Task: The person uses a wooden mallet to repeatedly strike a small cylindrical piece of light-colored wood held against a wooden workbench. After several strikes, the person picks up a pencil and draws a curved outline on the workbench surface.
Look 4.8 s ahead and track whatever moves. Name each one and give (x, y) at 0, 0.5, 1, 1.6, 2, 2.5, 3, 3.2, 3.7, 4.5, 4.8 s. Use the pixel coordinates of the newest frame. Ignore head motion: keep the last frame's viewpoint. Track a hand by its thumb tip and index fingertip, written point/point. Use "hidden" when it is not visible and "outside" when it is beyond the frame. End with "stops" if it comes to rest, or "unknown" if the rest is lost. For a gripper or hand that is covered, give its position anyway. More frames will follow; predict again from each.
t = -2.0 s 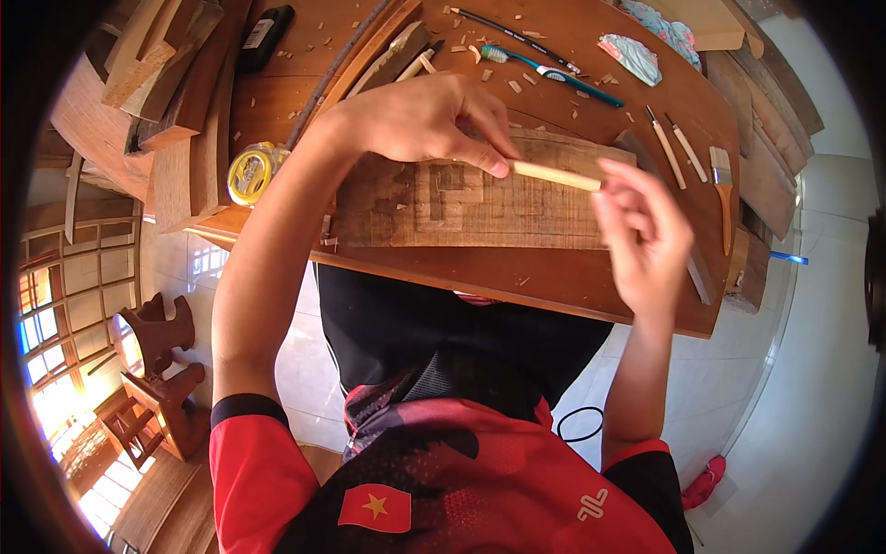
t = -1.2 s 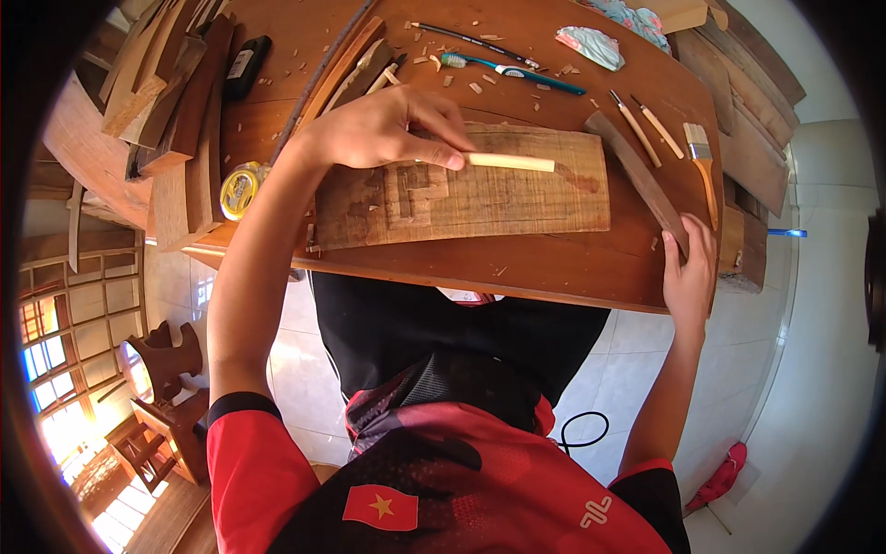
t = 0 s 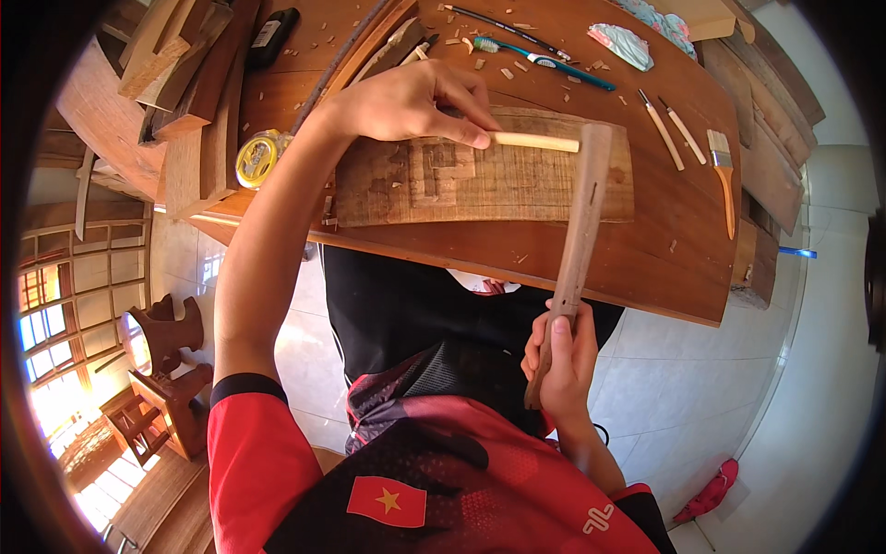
chisel with pale cylindrical handle: (532, 141) (529, 140) (525, 139) (522, 141) (519, 140) (516, 138) (513, 136) (512, 135) (511, 135) (504, 131) (504, 127)
long wooden mallet stick: (576, 260) (568, 260) (566, 255) (568, 251) (568, 250) (588, 254) (561, 249) (564, 247) (562, 244) (576, 244) (559, 238)
left hand: (486, 147)/(491, 134) (484, 146)/(488, 134) (480, 146)/(486, 133) (476, 146)/(485, 133) (473, 145)/(481, 133) (468, 145)/(479, 130) (465, 145)/(476, 131) (464, 144)/(473, 128) (463, 142)/(469, 130) (454, 139)/(463, 128) (451, 137)/(461, 125)
right hand: (561, 317)/(551, 304) (549, 316)/(540, 303) (559, 310)/(548, 298) (554, 308)/(543, 296) (557, 306)/(546, 294) (557, 305)/(550, 292) (555, 302)/(544, 293) (554, 301)/(544, 291) stops

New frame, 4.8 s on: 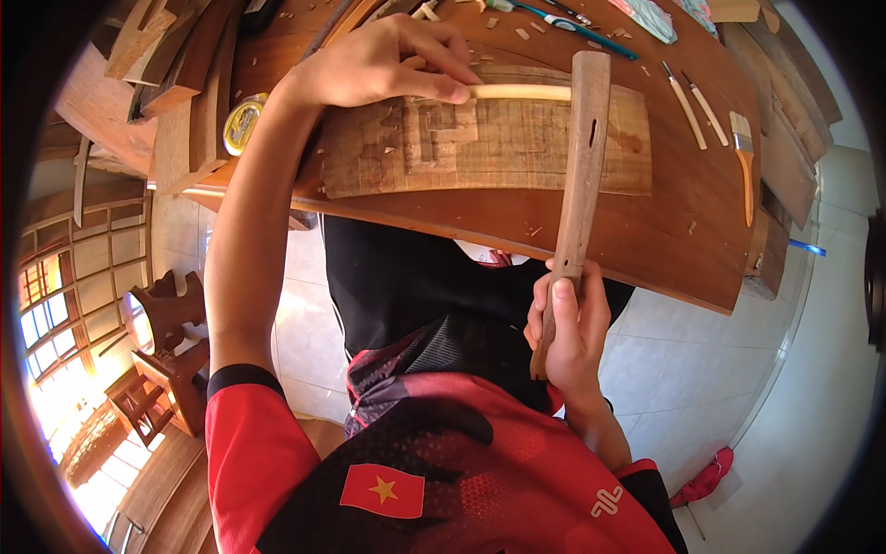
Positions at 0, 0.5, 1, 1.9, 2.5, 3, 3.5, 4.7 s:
chisel with pale cylindrical handle: (518, 91) (508, 107) (447, 33) (401, 35) (327, 4) (349, 14) (423, 38) (452, 87)
long wooden mallet stick: (577, 213) (570, 211) (734, 207) (733, 215) (752, 208) (747, 216) (742, 227) (736, 230)
carved wooden board: (487, 134) (487, 134) (487, 134) (487, 134) (487, 134) (487, 134) (496, 131) (544, 133)
left hand: (459, 100)/(471, 87) (452, 96)/(463, 88) (424, 80)/(396, 61) (379, 87)/(375, 70) (355, 48)/(355, 45) (387, 84)/(372, 58) (415, 83)/(388, 71) (417, 98)/(421, 83)
right hand: (564, 281)/(554, 263) (558, 278)/(548, 262) (713, 246)/(708, 234) (727, 247)/(714, 240) (740, 257)/(720, 248) (731, 249)/(718, 244) (728, 246)/(717, 242) (714, 242)/(704, 242)

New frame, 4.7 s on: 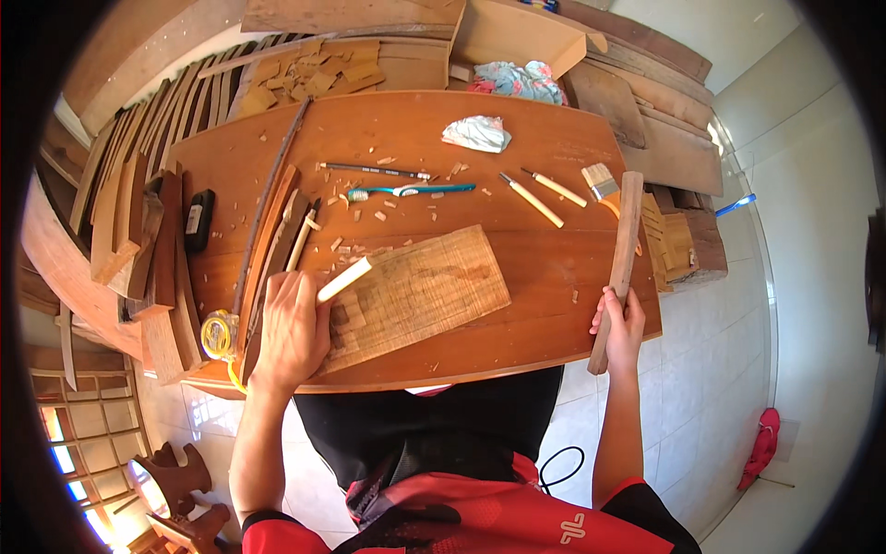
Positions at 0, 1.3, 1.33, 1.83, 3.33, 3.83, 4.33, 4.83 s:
chisel with pale cylindrical handle: (343, 280) (339, 266) (338, 266) (279, 236) (312, 280) (326, 284) (314, 269) (314, 272)
long wooden mallet stick: (622, 269) (623, 268) (624, 269) (616, 268) hidden (563, 262) stops
black pencil: (377, 170) (377, 170) (377, 170) (377, 170) (358, 166) (356, 114) (504, 263) (493, 289)
carved wooden board: (413, 294) (414, 302) (416, 306) (413, 315) stops
left hand: (323, 295)/(322, 285) (324, 297)/(321, 295) (326, 297)/(323, 296) (305, 260)/(302, 264) (323, 298)/(316, 288) stops
right hand: (609, 289)/(603, 292) (612, 286)/(606, 294) (611, 286)/(605, 294) (605, 289)/(601, 295) (367, 170)/(375, 143) (365, 127)/(376, 117) (523, 268)/(514, 273) (486, 272)/(444, 268)

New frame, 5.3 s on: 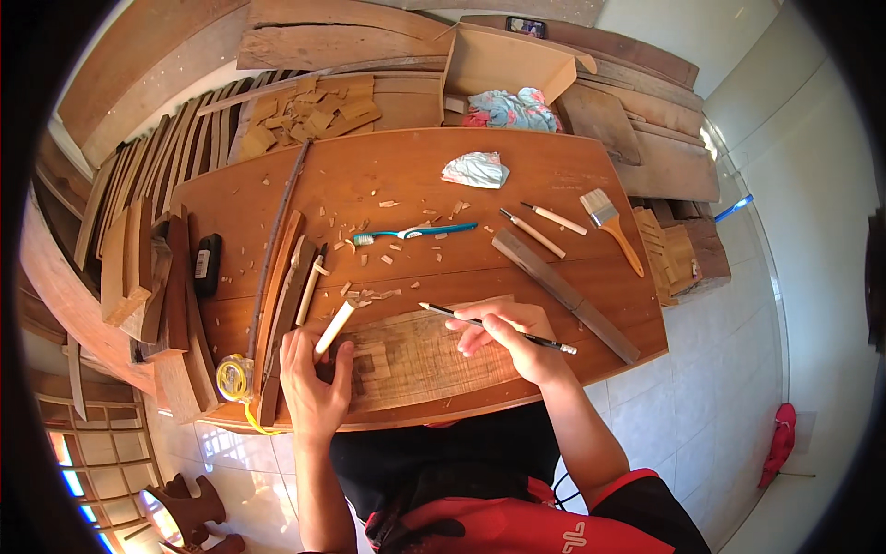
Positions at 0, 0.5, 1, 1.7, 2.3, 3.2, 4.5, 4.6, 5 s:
black pencil: (498, 327) (516, 329) (516, 329) (461, 404) (528, 366) (520, 370) (525, 350) (527, 354) (510, 362)
right hand: (485, 318)/(457, 313) (481, 314)/(469, 320) (501, 307)/(471, 303) (426, 399)/(415, 370) (489, 347)/(465, 339) (467, 362)/(487, 364) (464, 356)/(461, 347) (463, 359)/(459, 349) (457, 357)/(452, 343)

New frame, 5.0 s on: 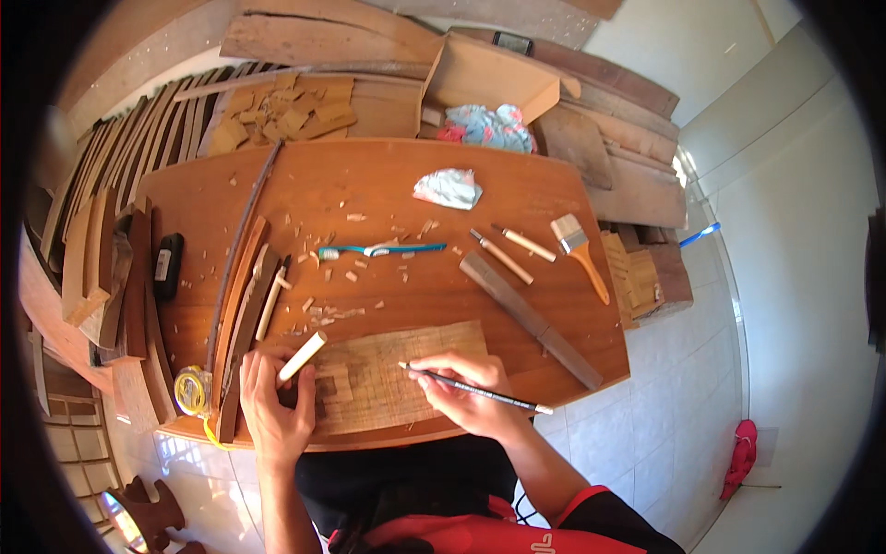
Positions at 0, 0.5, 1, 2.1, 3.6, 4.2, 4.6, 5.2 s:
chisel with pale cylindrical handle: (302, 357) (299, 354) (301, 351) (296, 349) (290, 346) stops
black pencil: (476, 389) (482, 388) (487, 383) (490, 387) (491, 381) (493, 381) (501, 386) (493, 385)
left hand: (304, 370)/(290, 374) (302, 367)/(288, 371) (304, 366)/(290, 375) (302, 364)/(289, 369) (298, 361)/(290, 350) stops
right hand: (422, 381)/(417, 366) (425, 377)/(423, 364) (431, 381)/(431, 373) (429, 382)/(433, 375) (431, 384)/(435, 380) (433, 380)/(432, 377) (438, 381)/(439, 380) (433, 383)/(430, 377)

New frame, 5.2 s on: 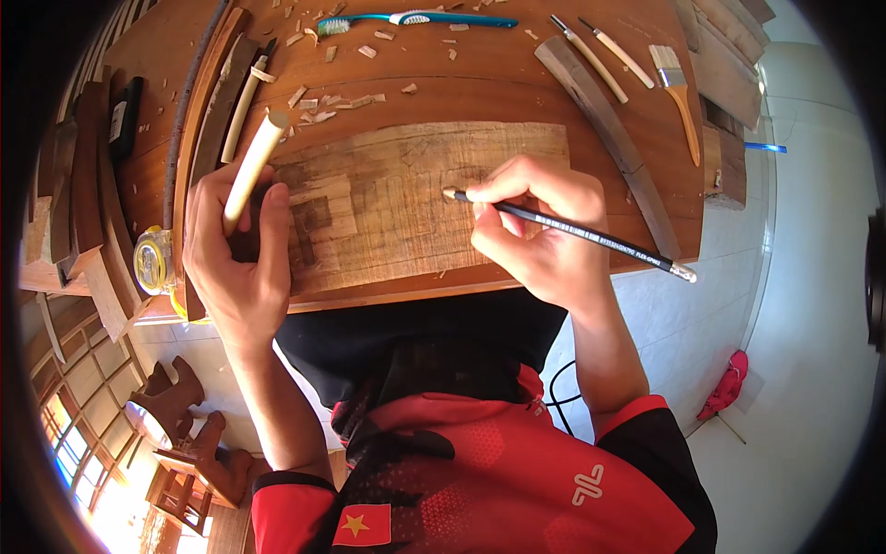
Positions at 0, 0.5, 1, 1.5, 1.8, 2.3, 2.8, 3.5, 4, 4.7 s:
black pencil: (576, 230) (584, 231) (586, 232) (582, 232) (587, 201) (580, 150) (577, 145) stops
left hand: (273, 189)/(262, 177) (272, 187)/(263, 177) (274, 188)/(261, 175) (271, 187)/(263, 173) (273, 188)/(263, 172) (275, 188)/(263, 182) (279, 188)/(261, 194) stops
right hand: (483, 212)/(483, 203) (481, 223)/(492, 218) (490, 216)/(503, 211) (494, 217)/(496, 213) (494, 191)/(492, 178) (484, 190)/(484, 184) (490, 189)/(481, 186) (482, 192)/(483, 184) (493, 182)/(484, 183) (480, 184)/(478, 176)

